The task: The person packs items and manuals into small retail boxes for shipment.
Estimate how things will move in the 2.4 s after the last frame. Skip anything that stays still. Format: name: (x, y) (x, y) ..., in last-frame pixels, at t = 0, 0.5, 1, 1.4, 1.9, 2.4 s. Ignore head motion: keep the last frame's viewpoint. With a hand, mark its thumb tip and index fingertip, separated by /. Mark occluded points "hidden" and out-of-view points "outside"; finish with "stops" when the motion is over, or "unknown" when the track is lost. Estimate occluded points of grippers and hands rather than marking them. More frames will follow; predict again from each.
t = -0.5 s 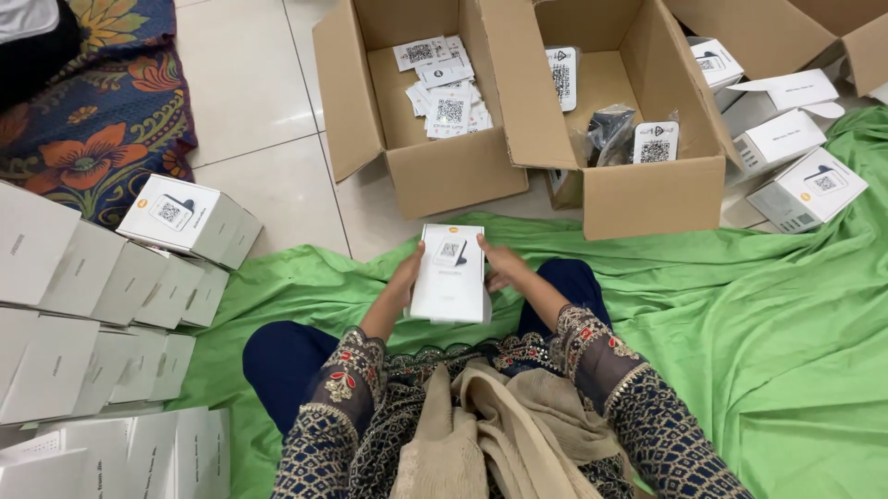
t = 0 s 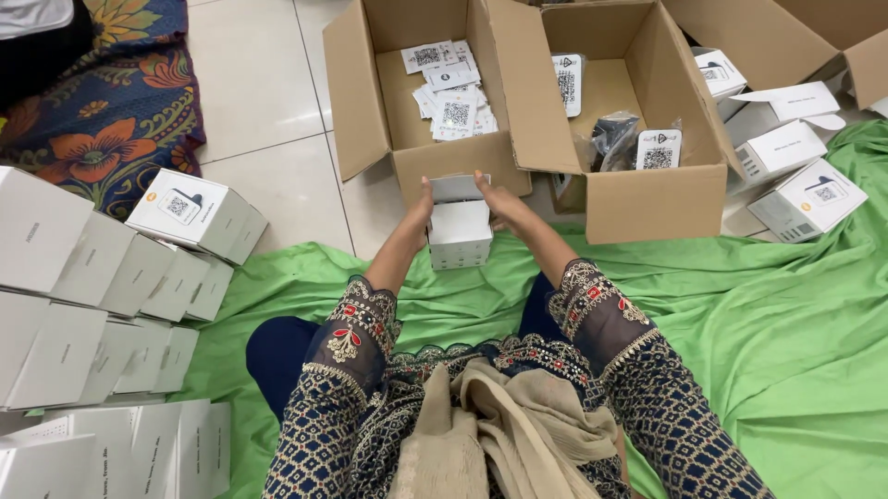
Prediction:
small white retail box: (459, 229) (453, 232) (453, 230) (446, 239) (274, 204) (118, 175)
left hand: (424, 177)/(434, 189) (422, 189)/(417, 214) (436, 219)/(429, 229) (421, 216)/(427, 223) (241, 181)/(216, 182) (171, 198)/(97, 170)
right hand: (477, 172)/(480, 197) (483, 174)/(483, 199) (474, 223)/(498, 212) (455, 255)/(469, 220) (294, 222)/(290, 168) (199, 211)/(167, 159)

